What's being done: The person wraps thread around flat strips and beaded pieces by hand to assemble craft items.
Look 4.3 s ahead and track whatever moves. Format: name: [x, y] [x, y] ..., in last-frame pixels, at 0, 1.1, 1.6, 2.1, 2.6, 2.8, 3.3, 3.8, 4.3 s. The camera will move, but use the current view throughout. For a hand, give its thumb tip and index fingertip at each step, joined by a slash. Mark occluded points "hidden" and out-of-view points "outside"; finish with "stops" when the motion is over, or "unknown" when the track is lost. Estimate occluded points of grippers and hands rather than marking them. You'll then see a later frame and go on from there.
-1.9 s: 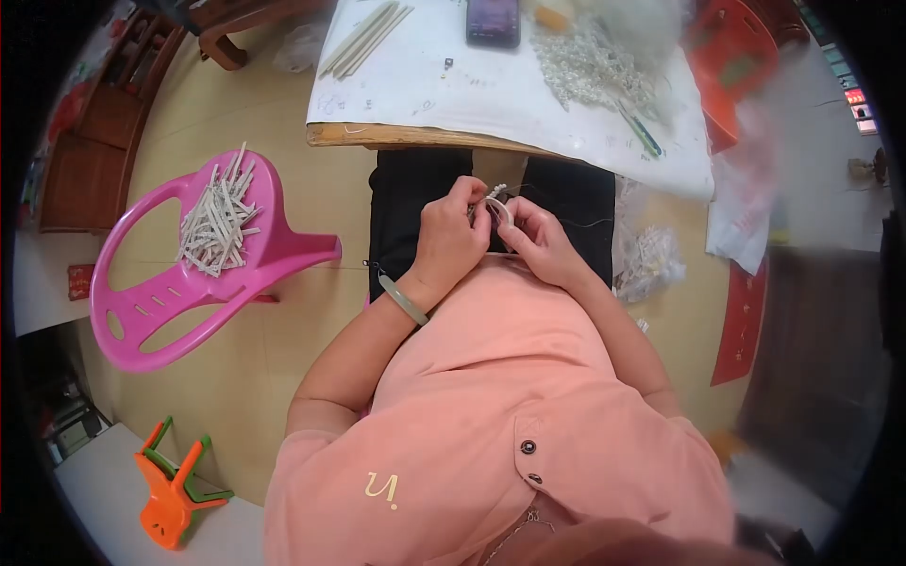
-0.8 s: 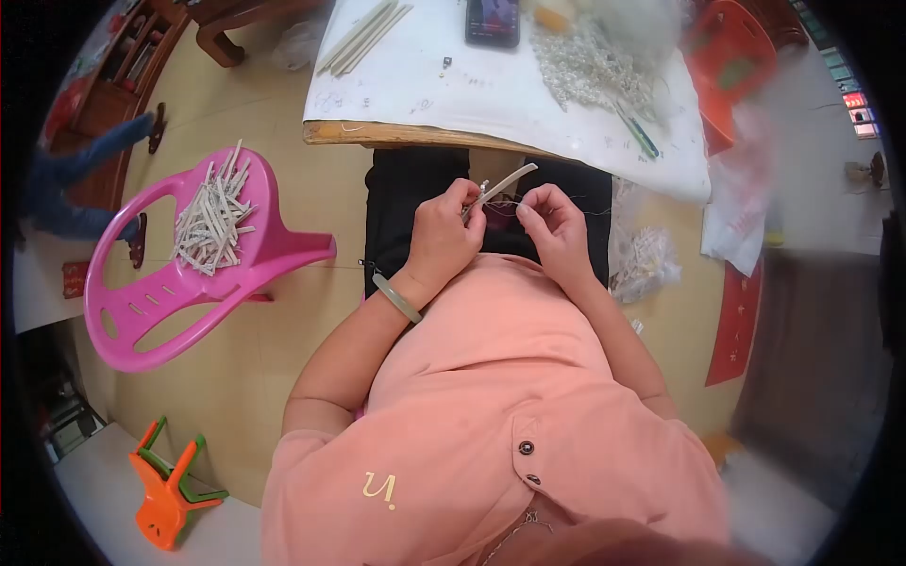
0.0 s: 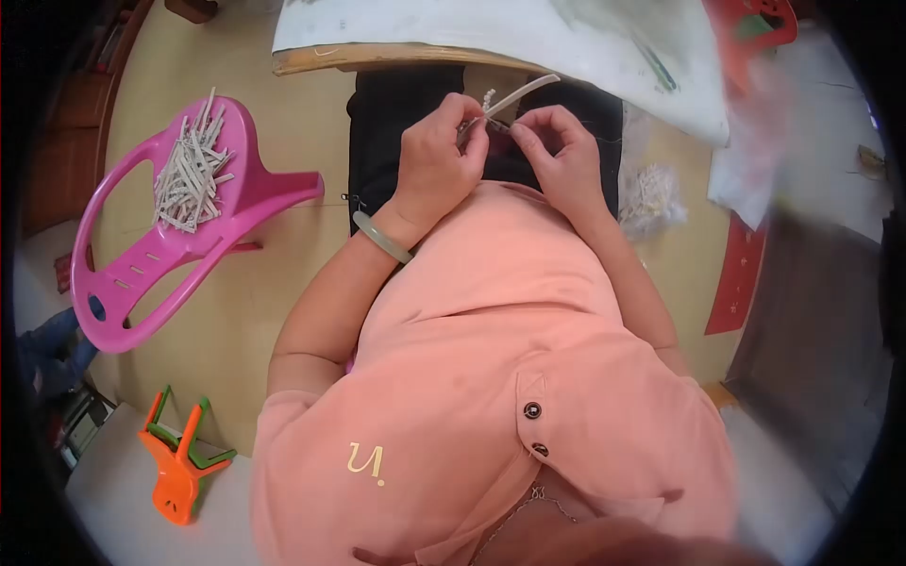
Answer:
flat beige strip with beads: [488, 113] [483, 111] [482, 106] [482, 108] [472, 109] [475, 106] [495, 132] [501, 151] [492, 147]
thin white thread with needle: [507, 127] [509, 130] [510, 131] [498, 144] [487, 150] [511, 142] [532, 124] [603, 139] [593, 135]
left hand: [481, 122]/[475, 116] [476, 118]/[471, 114] [469, 116]/[475, 111] [470, 118]/[474, 112] [464, 113]/[463, 98] [468, 109]/[465, 92] [477, 134]/[490, 117] [480, 147]/[494, 125] [483, 153]/[488, 138]
right hand: [516, 133]/[524, 128] [525, 129]/[525, 128] [536, 127]/[522, 121] [509, 157]/[505, 163] [512, 183]/[508, 178] [561, 118]/[556, 104] [561, 122]/[548, 144] [709, 110]/[703, 122] [712, 105]/[704, 110]

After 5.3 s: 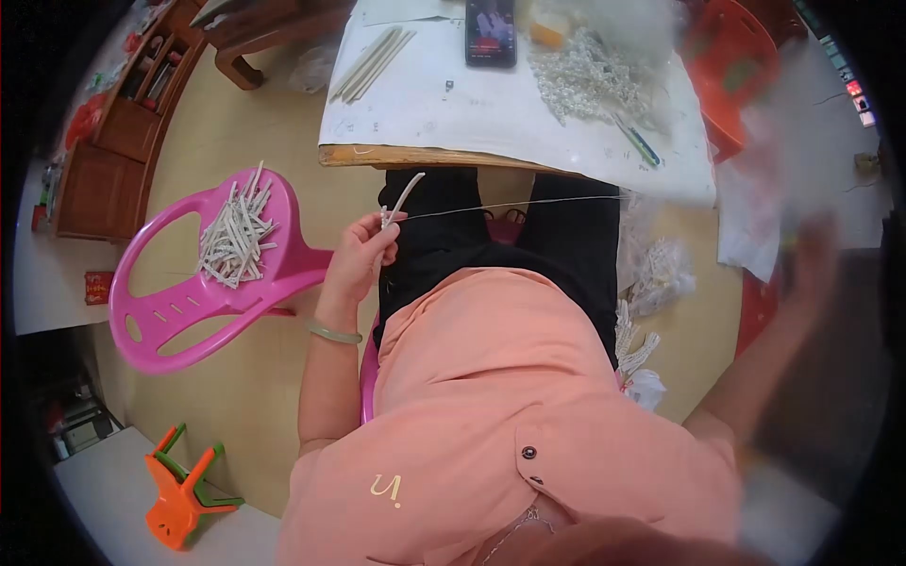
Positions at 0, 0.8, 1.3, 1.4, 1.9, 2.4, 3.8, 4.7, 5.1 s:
flat beige strip with beads: [389, 219] [459, 180] [505, 187] [504, 187] [506, 188] [519, 164] [519, 198] [393, 196] [397, 197]
thin white thread with needle: [566, 200] [565, 261] [520, 194] [519, 196] [516, 194] [526, 174] [520, 251] [555, 215] [556, 199]
left hand: [395, 227]/[400, 218] [458, 181]/[459, 177] [505, 186]/[503, 182] [505, 187]/[503, 184] [503, 191]/[499, 188] [515, 172]/[516, 164] [517, 201]/[515, 193] [384, 189]/[396, 172] [378, 176]/[402, 161]
right hand: [829, 222]/[822, 207] [741, 184]/[734, 173] [521, 199]/[523, 188] [519, 198]/[521, 189] [520, 200]/[521, 189] [528, 167]/[526, 168] [536, 183]/[531, 182] [738, 241]/[732, 239] [741, 254]/[735, 249]

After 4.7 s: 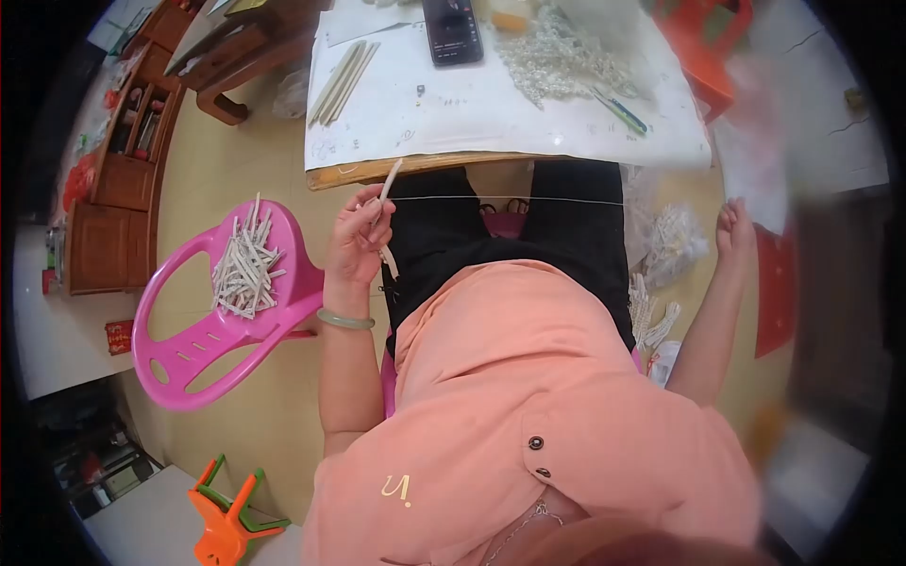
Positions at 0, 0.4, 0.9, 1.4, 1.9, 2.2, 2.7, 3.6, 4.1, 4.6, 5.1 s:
flat beige strip with beads: [381, 209] [384, 210] [395, 208] [414, 207] [486, 180] [490, 189] [487, 177] [485, 182] [485, 184] [477, 198] [480, 199]
thin white thread with needle: [552, 200] [552, 183] [560, 187] [559, 197] [521, 172] [528, 229] [506, 184] [498, 183] [494, 183] [500, 181] [497, 188]
left hand: [371, 205]/[380, 186] [362, 193]/[384, 174] [382, 198]/[394, 187] [408, 202]/[413, 193] [483, 181]/[477, 169] [491, 188]/[489, 183] [483, 183]/[485, 189] [483, 187]/[485, 182] [487, 191]/[486, 186] [474, 186]/[481, 182] [477, 189]/[484, 182]
right hand: [742, 197]/[735, 197] [747, 211]/[740, 206] [752, 214]/[747, 211] [755, 210]/[751, 205] [509, 169]/[509, 164] [500, 177]/[500, 173] [499, 181]/[499, 175] unknown

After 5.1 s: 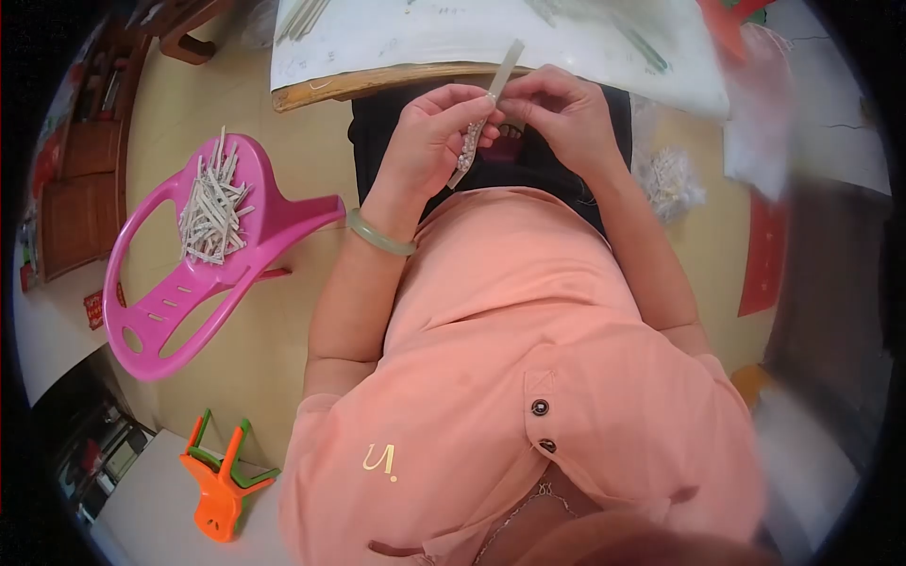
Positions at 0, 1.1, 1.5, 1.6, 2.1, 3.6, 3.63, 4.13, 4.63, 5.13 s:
flat beige strip with beads: [483, 113] [488, 37] [498, 40] [501, 39] stops
thin white thread with needle: [504, 102] [501, 28] [507, 31] [508, 30] [517, 23] stops
left hand: [481, 100]/[488, 93] [490, 33]/[486, 34] [489, 41]/[480, 44] [492, 39]/[482, 43] unknown
right hand: [508, 106]/[505, 93] [496, 14]/[498, 31] [499, 28]/[508, 28] [501, 26]/[510, 20] [512, 19]/[518, 9] [523, 17]/[517, 10] stops

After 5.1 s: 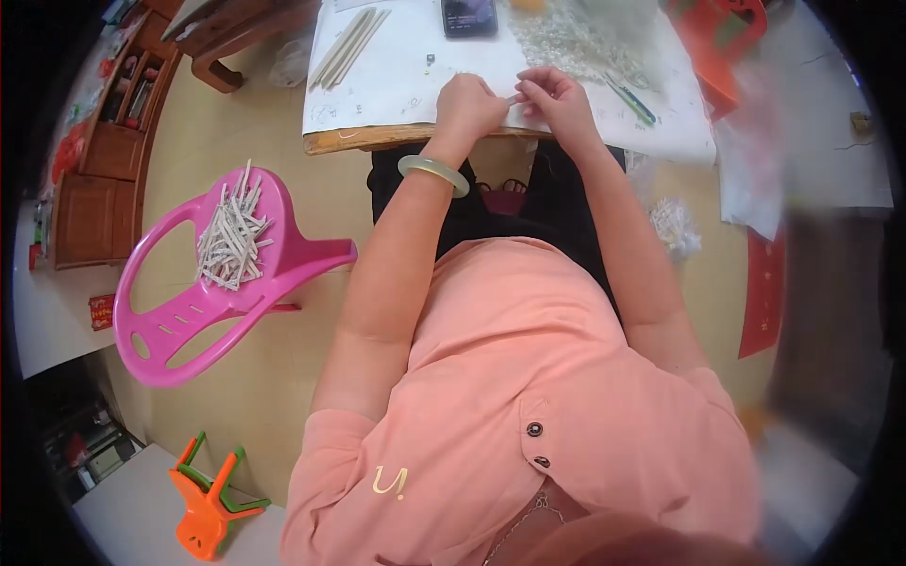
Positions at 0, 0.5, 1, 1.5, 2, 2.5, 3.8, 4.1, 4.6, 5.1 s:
flat beige strip with beads: [511, 100] [492, 159] [482, 145] [437, 130] [492, 150] [495, 154] [478, 96] [485, 101] [484, 94] [480, 152]
thin white thread with needle: [522, 86] [496, 153] [513, 172] [567, 141] [531, 208] [531, 211] hidden hidden hidden [451, 223]
left hand: [496, 106]/[488, 106] [499, 157]/[494, 155] [490, 147]/[487, 142] [435, 133]/[434, 131] [493, 156]/[490, 150] [499, 160]/[488, 155] [486, 95]/[481, 94] [491, 100]/[487, 100] [481, 109]/[483, 108] [478, 153]/[482, 142]
right hand: [524, 84]/[519, 78] [502, 159]/[508, 154] [533, 107]/[527, 100] [686, 149]/[682, 140] [513, 162]/[509, 153] [513, 164]/[511, 157] [496, 86]/[488, 85] [495, 85]/[492, 96] [496, 93]/[499, 86] [517, 138]/[526, 92]

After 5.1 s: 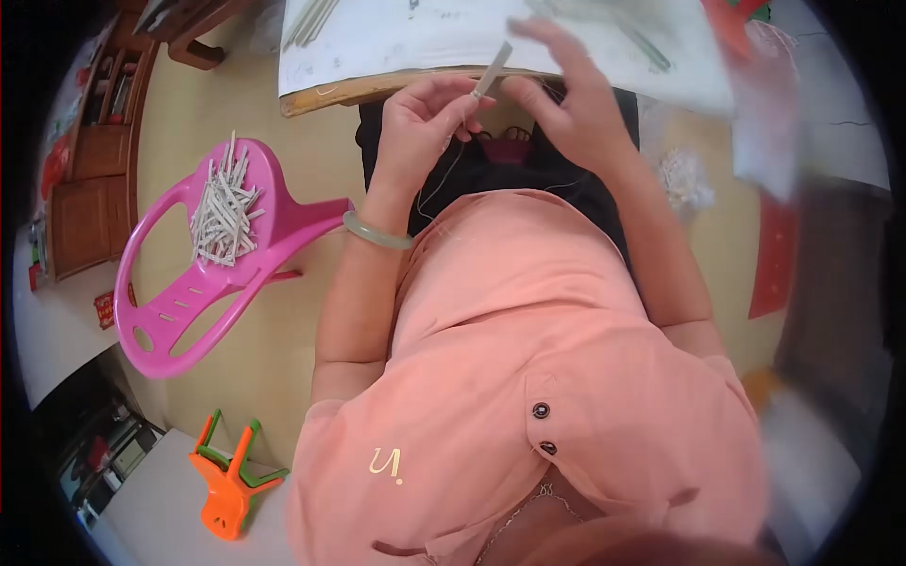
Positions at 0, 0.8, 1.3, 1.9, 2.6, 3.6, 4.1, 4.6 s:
flat beige strip with beads: [474, 96] [472, 96] [500, 119] [491, 111] [508, 138] [459, 101] [462, 105] [480, 99]
thin white thread with needle: [444, 177] [461, 156] [507, 142] [502, 141] [541, 156] [479, 90] [477, 95] [490, 101]
left hand: [471, 97]/[475, 85] [469, 96]/[473, 84] [495, 121]/[496, 107] [485, 119]/[491, 112] [500, 137]/[500, 130] [454, 90]/[460, 79] [456, 95]/[462, 83] [478, 99]/[480, 92]
right hand: [516, 77]/[523, 25] [491, 134]/[482, 142] [520, 98]/[499, 101] [538, 51]/[521, 51] [595, 19]/[589, 26] [489, 94]/[488, 83] [487, 100]/[481, 87] [495, 102]/[490, 94]

